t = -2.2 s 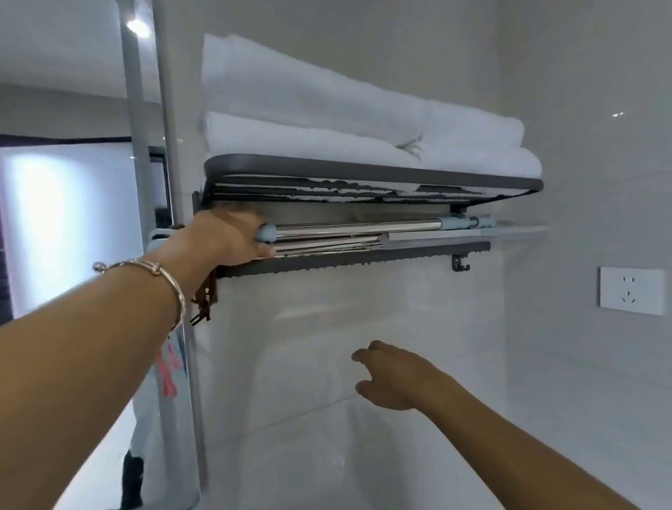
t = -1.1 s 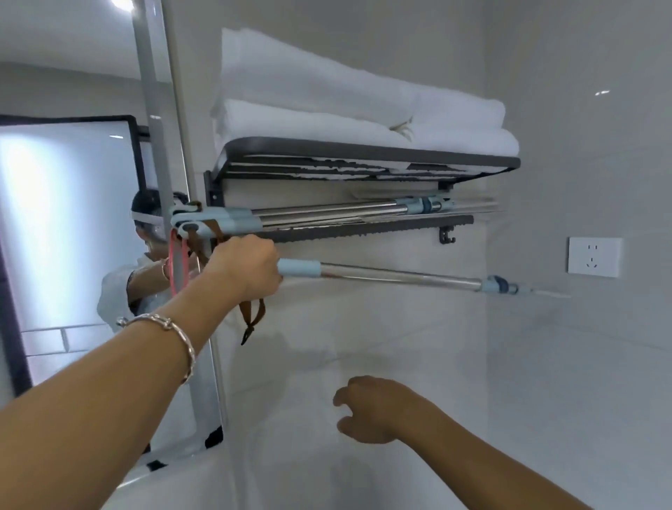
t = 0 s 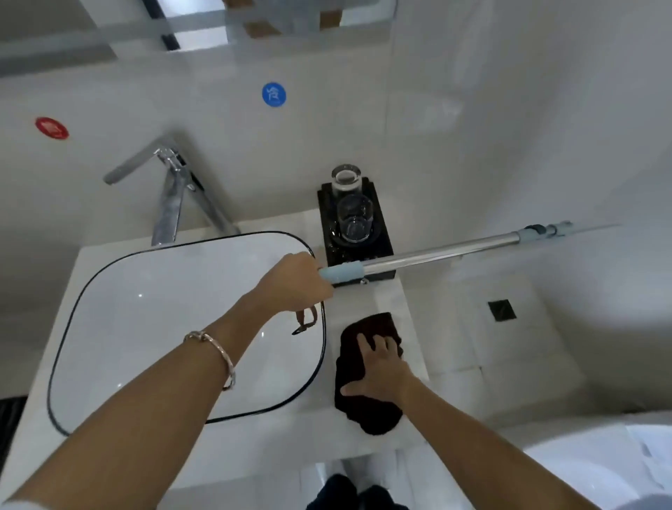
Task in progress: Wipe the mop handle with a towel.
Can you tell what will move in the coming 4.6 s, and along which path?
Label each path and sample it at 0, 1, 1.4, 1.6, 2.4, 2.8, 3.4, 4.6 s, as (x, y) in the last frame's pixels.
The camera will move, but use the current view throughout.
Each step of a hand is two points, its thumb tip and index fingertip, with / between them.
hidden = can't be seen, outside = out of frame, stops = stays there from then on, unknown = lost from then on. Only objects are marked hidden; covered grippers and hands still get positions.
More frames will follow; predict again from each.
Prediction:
steel mop handle with light blue grip and squeegee head: (430, 254) (336, 254) (161, 360) (182, 373) (197, 388) (203, 381) (209, 381) (181, 385)
dark brown towel: (369, 373) (271, 295) (78, 377) (100, 404) (110, 418) (102, 410) (119, 413) (84, 412)
left hand: (326, 289)/(318, 291) (206, 295)/(191, 297) (53, 390)/(28, 396) (64, 416)/(36, 419) (73, 413)/(78, 405) (80, 402)/(88, 381) (84, 403)/(80, 362) (70, 389)/(56, 412)
right hand: (341, 388)/(360, 331) (267, 302)/(231, 232) (52, 382)/(42, 299) (80, 411)/(85, 337) (96, 418)/(98, 352) (84, 424)/(85, 365) (92, 414)/(107, 364) (67, 411)/(72, 347)

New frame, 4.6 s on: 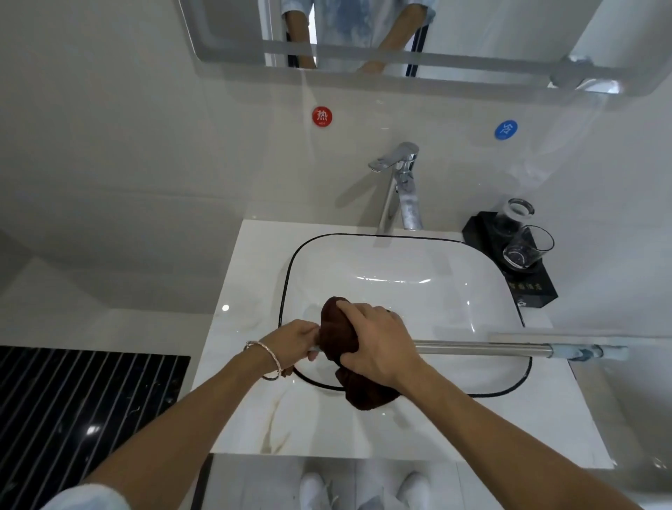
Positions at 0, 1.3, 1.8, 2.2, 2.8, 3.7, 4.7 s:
steel mop handle with light blue grip and squeegee head: (457, 348) (444, 352) (450, 361) (435, 364) (442, 365) (456, 360) (431, 350)
dark brown towel: (352, 354) (349, 368) (355, 369) (335, 369) (346, 373) (349, 362) (347, 352)
left hand: (323, 333)/(315, 350) (313, 355)/(307, 345) (306, 349)/(311, 348) (282, 346)/(291, 346) (336, 368)/(332, 304) (325, 365)/(337, 322) (331, 352)/(341, 317)
right hand: (340, 350)/(337, 297) (339, 367)/(332, 317) (348, 369)/(344, 319) (326, 369)/(325, 317) (320, 381)/(333, 311) (362, 369)/(370, 318) (553, 245)/(547, 239)

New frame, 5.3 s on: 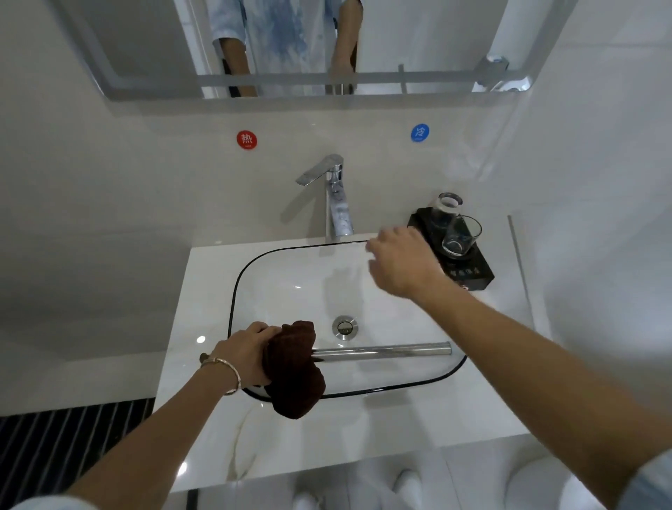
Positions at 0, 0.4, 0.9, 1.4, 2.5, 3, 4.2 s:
steel mop handle with light blue grip and squeegee head: (373, 352) (380, 354) (398, 349) (388, 353) (356, 351) (360, 330) (370, 333)
dark brown towel: (293, 367) (275, 372) (314, 363) (294, 366) (398, 361) (413, 319) (312, 341)
left hand: (276, 371)/(284, 329) (267, 386)/(263, 319) (273, 376)/(260, 367) (267, 373)/(260, 359) (271, 355)/(256, 348) (267, 344)/(250, 344) (267, 348)/(255, 344)
right hand: (372, 260)/(371, 244) (276, 389)/(270, 325) (326, 375)/(317, 328) (306, 381)/(294, 334) (386, 362)/(379, 328) (411, 322)/(399, 283) (293, 363)/(287, 322)

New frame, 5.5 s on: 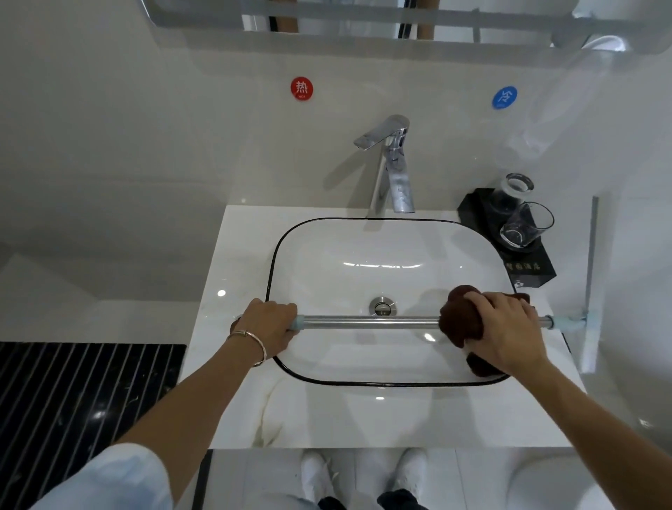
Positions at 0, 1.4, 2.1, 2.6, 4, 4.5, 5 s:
steel mop handle with light blue grip and squeegee head: (407, 322) (410, 328) (410, 330) (395, 331) (401, 328) (415, 339) (409, 340)
dark brown towel: (478, 327) (490, 339) (381, 336) (440, 338) (452, 339) (337, 340) (467, 349)
left hand: (299, 318)/(291, 311) (293, 333)/(283, 331) (269, 349)/(279, 341) (265, 362)/(279, 346) (263, 358)/(275, 339) (277, 347)/(279, 345) (267, 351)/(278, 343)
right hand: (465, 347)/(470, 304) (461, 332)/(462, 308) (362, 349)/(355, 301) (422, 344)/(428, 292) (433, 333)/(425, 295) (313, 348)/(307, 302) (447, 341)/(434, 310)

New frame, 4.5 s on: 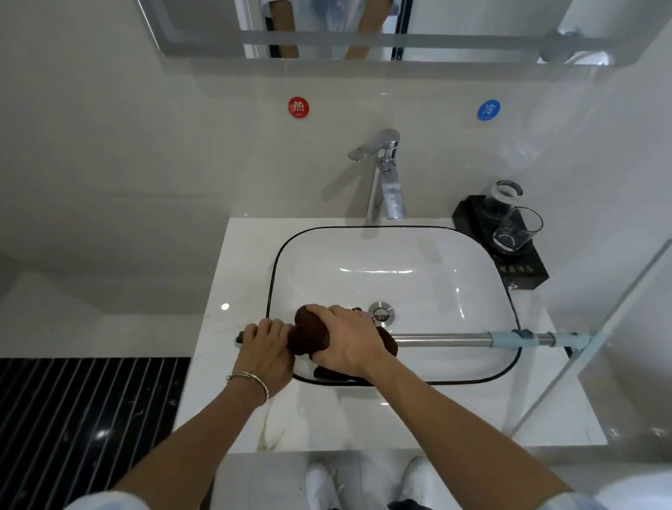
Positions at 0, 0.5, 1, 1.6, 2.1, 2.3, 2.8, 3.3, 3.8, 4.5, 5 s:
steel mop handle with light blue grip and squeegee head: (412, 340) (406, 341) (420, 340) (403, 340) (427, 339) (422, 341) (411, 337) (378, 328) (375, 326) (408, 332) (400, 334)
dark brown towel: (336, 342) (461, 348) (352, 344) (455, 341) (556, 342) (557, 356) (509, 346) (443, 335) (431, 339) (355, 341) (460, 329)
left hand: (279, 349)/(281, 348) (270, 354)/(280, 346) (272, 351)/(278, 347) (361, 369)/(357, 343) (383, 344)/(363, 344) (373, 348)/(360, 346) (374, 349)/(364, 338) (370, 341)/(369, 309) (290, 357)/(290, 332) (278, 361)/(282, 339) (275, 361)/(277, 345)
right hand: (313, 350)/(307, 306) (442, 340)/(429, 312) (335, 359)/(326, 313) (438, 360)/(434, 313) (547, 331)/(532, 294) (539, 348)/(524, 310) (483, 345)/(471, 305) (409, 336)/(406, 296) (392, 336)/(400, 309) (325, 366)/(330, 323) (455, 355)/(447, 307)

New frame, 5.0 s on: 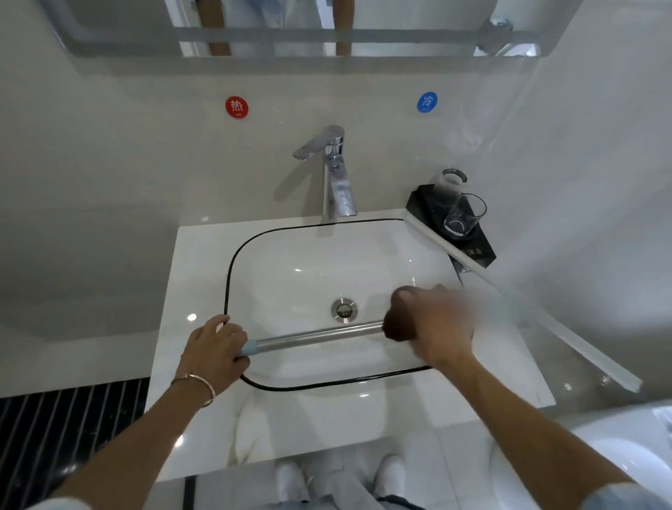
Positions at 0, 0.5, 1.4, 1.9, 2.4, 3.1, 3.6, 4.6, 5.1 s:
steel mop handle with light blue grip and squeegee head: (362, 329) (374, 322) (355, 320) (366, 316) (372, 317) (380, 315) (375, 307) (324, 340) (311, 341)
dark brown towel: (418, 318) (475, 307) (395, 316) (303, 326) (461, 305) (454, 306) (458, 300) (422, 300) (419, 259)
left hand: (238, 373)/(239, 356) (242, 353)/(248, 343) (251, 337)/(255, 345) (258, 339)/(254, 345) (251, 341)/(259, 340) (390, 325)/(373, 315) (364, 329)/(359, 317) (301, 371)/(312, 347) (286, 369)/(312, 344)
right hand: (415, 343)/(404, 297) (471, 311)/(473, 270) (374, 324)/(371, 289) (289, 366)/(280, 313) (462, 320)/(454, 276) (454, 319)/(448, 278) (452, 298)/(451, 257) (410, 322)/(398, 285) (414, 274)/(394, 246)

